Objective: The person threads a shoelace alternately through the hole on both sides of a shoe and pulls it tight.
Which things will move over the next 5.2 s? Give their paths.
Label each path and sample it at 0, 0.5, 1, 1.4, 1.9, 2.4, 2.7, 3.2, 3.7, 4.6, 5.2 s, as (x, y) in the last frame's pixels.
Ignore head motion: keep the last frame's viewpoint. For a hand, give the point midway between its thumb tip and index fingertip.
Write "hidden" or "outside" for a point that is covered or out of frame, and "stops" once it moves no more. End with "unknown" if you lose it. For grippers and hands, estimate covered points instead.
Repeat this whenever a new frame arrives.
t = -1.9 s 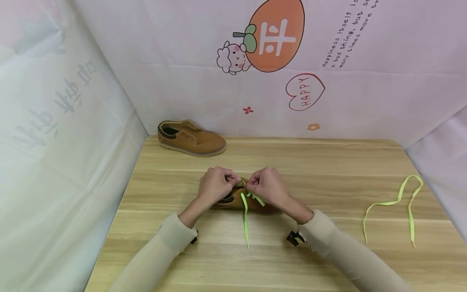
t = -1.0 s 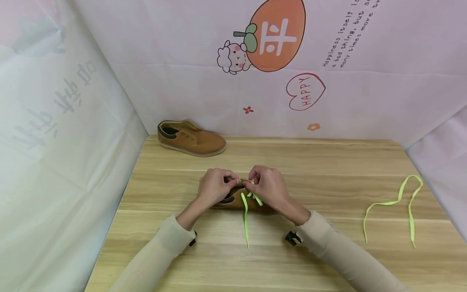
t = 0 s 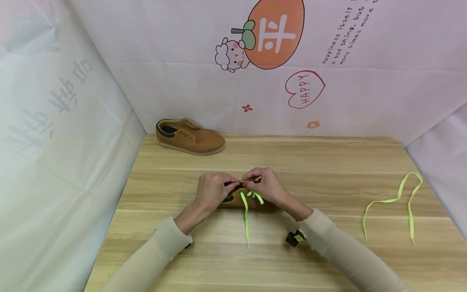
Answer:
neon green shoelace: (247, 197) (248, 196) (249, 195) (249, 191) stops
left hand: (243, 183) (243, 183) (243, 183) (243, 183) (243, 183) (244, 182) (243, 183) (243, 183) (243, 182) (242, 184) (223, 189)
right hand: (247, 183) (246, 182) (246, 181) (249, 172) (260, 157) (275, 144) (283, 139) (293, 136) (294, 141) (288, 172) (277, 194)

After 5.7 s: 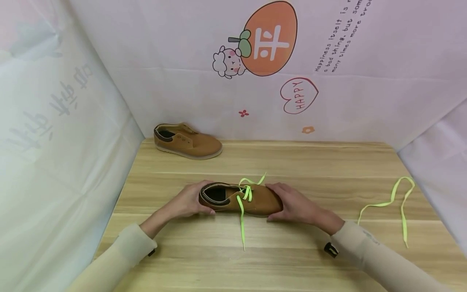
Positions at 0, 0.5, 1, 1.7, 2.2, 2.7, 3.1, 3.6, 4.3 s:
brown leather shoe: (242, 200) (244, 196) (257, 178) (271, 158) (274, 151) stops
neon green shoelace: (247, 193) (249, 188) (263, 170) (275, 151) (278, 144) (276, 143) stops
left hand: (221, 198) (225, 195) (238, 177) (254, 157) (259, 148) (257, 146) (246, 141) (220, 134) (161, 131)
right hand: (271, 201) (274, 196) (285, 177) (296, 159) (299, 154) (300, 152) (297, 146) (264, 141) (220, 146)

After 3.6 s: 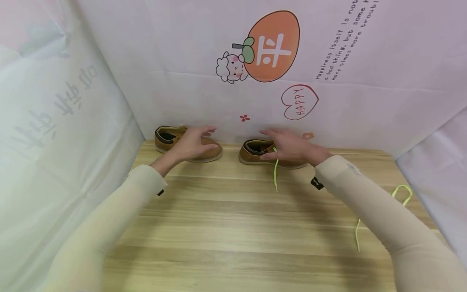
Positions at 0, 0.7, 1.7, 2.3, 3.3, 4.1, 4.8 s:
brown leather shoe: (187, 145) (187, 145) (186, 145) (186, 148) (213, 175) (238, 202) (238, 206)
left hand: (221, 137) (162, 133) (167, 142) (168, 149) (185, 177) (208, 207) (208, 213)
right hand: (265, 145) (221, 149) (215, 150) (217, 152) (247, 175) (275, 200) (274, 204)

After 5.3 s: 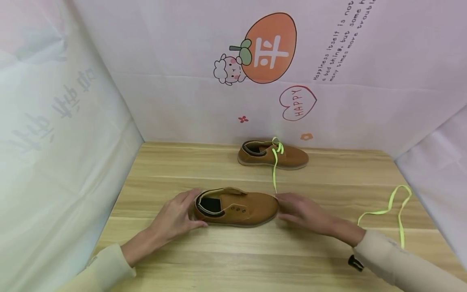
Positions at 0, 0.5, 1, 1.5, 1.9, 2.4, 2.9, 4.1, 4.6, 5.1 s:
neon green shoelace: (392, 197) (392, 197) (392, 197) (392, 197) (392, 197) (392, 197) (370, 192) (338, 204) (336, 206) (334, 207)
left hand: (209, 208) (221, 204) (230, 206) (240, 208) (244, 208) stops
right hand: (283, 206) (325, 211) (353, 232) (358, 240) (358, 243) (340, 236) (310, 228) (258, 223) (252, 221) (251, 219)

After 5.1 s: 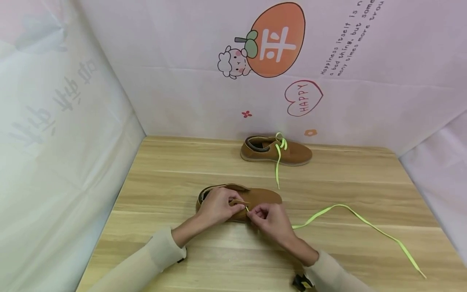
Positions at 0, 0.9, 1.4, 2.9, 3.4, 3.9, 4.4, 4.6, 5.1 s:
neon green shoelace: (340, 205) (339, 205) (340, 205) (323, 215) (282, 226) (260, 225) (247, 215) (247, 211) (247, 208)
right hand: (254, 216) (256, 212) (253, 212) (263, 195) (291, 168) (313, 152) (340, 138) (348, 135) (341, 137)

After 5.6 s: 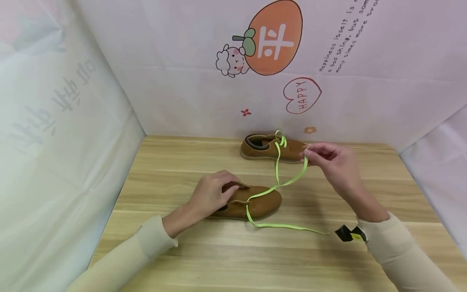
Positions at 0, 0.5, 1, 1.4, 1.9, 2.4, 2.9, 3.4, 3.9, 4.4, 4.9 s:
right hand: (309, 152) (279, 174) (268, 186) (261, 190) (256, 191) (252, 190) (252, 188) (252, 185) (251, 184) stops

